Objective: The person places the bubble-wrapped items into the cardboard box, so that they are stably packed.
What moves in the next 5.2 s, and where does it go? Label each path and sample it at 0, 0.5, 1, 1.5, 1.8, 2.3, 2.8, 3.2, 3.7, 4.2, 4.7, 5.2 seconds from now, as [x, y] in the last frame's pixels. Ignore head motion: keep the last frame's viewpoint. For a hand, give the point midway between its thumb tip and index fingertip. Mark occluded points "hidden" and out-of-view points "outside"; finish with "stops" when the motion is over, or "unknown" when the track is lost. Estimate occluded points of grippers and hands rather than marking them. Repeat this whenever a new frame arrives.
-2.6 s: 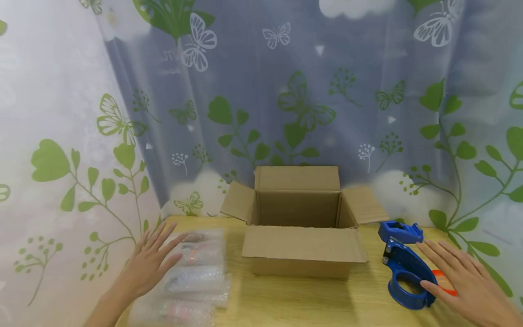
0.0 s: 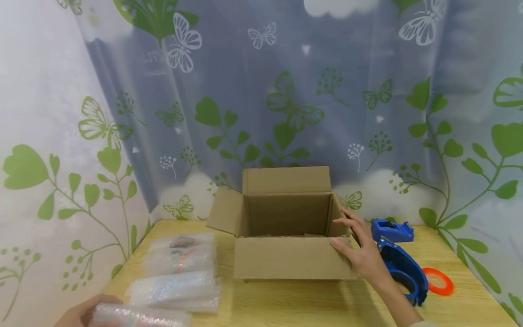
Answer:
bubble-wrapped pink patterned item: hidden [143, 287] [152, 238] [179, 206] [209, 197] [264, 196] [283, 207] [288, 220] [286, 231] hidden hidden hidden

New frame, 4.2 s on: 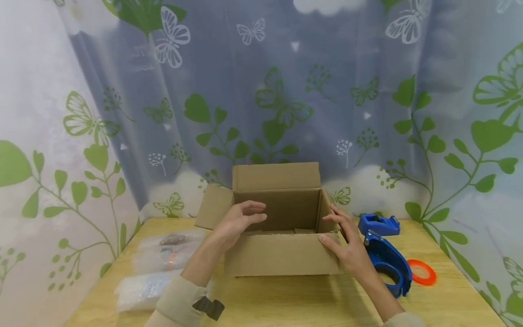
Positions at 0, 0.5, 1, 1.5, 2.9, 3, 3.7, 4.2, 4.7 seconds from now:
bubble-wrapped light blue item: [150, 290] [150, 290] [150, 290] [150, 290] [150, 290] [150, 290] [150, 290] [163, 283] [164, 281]
left hand: [266, 209] [265, 205] [265, 205] [265, 204] [185, 232] [177, 237] [153, 264] [157, 275] [161, 279]

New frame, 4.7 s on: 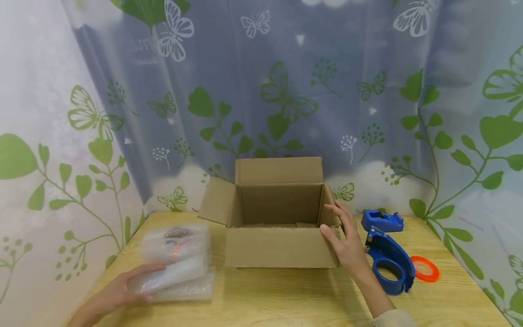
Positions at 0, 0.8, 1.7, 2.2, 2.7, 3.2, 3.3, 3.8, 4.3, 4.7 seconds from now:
bubble-wrapped light blue item: [168, 274] [164, 270] [158, 244] [175, 223] [220, 206] [262, 202] [269, 202] [285, 204] [287, 207] [284, 214]
left hand: [165, 273] [159, 264] [151, 241] [169, 220] [209, 203] [249, 198] [255, 198] [274, 201] [275, 205] [274, 208]

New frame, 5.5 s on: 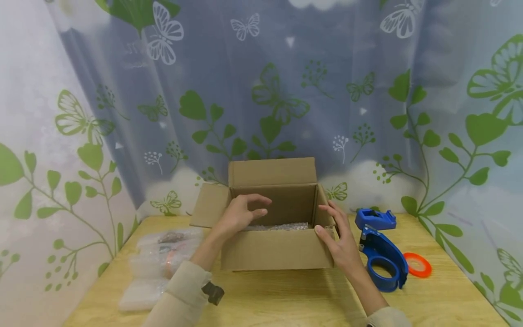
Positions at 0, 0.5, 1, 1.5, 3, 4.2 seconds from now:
bubble-wrapped white item: [143, 294] [143, 294] [143, 294] [143, 294] [143, 294] [171, 303]
left hand: [269, 205] [266, 197] [258, 203] [239, 222] [168, 273] [175, 292]

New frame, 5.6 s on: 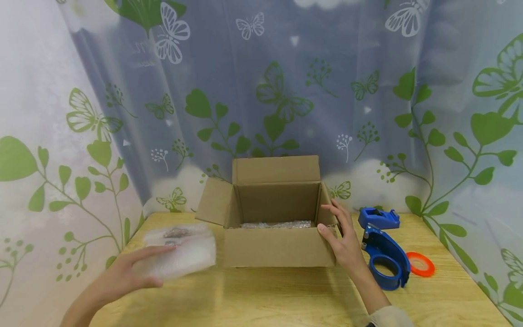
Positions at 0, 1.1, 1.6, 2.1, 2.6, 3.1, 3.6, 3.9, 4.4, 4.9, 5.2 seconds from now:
bubble-wrapped white item: [176, 260] [213, 225] [253, 212] [277, 211] [285, 212] [285, 214] [286, 219] [279, 225] stops
left hand: [174, 258] [209, 222] [247, 212] [269, 209] [278, 208] [278, 211] [279, 215] [279, 214] [272, 202] [217, 208] [184, 217]

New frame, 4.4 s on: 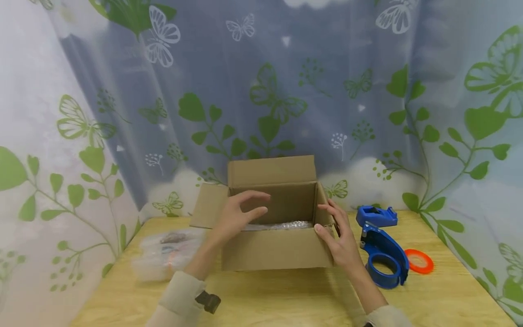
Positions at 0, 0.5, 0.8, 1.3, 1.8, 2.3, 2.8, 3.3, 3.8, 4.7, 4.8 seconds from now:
bubble-wrapped item with orange band: [166, 265] [166, 265] [166, 265] [166, 265] [172, 266] [173, 267] [176, 268] [161, 257] [131, 222] [223, 187] [236, 187]
left hand: [267, 203] [212, 211] [179, 221] [165, 244] [171, 259] [178, 258] [184, 257] [161, 247] [137, 214] [224, 181] [234, 182]

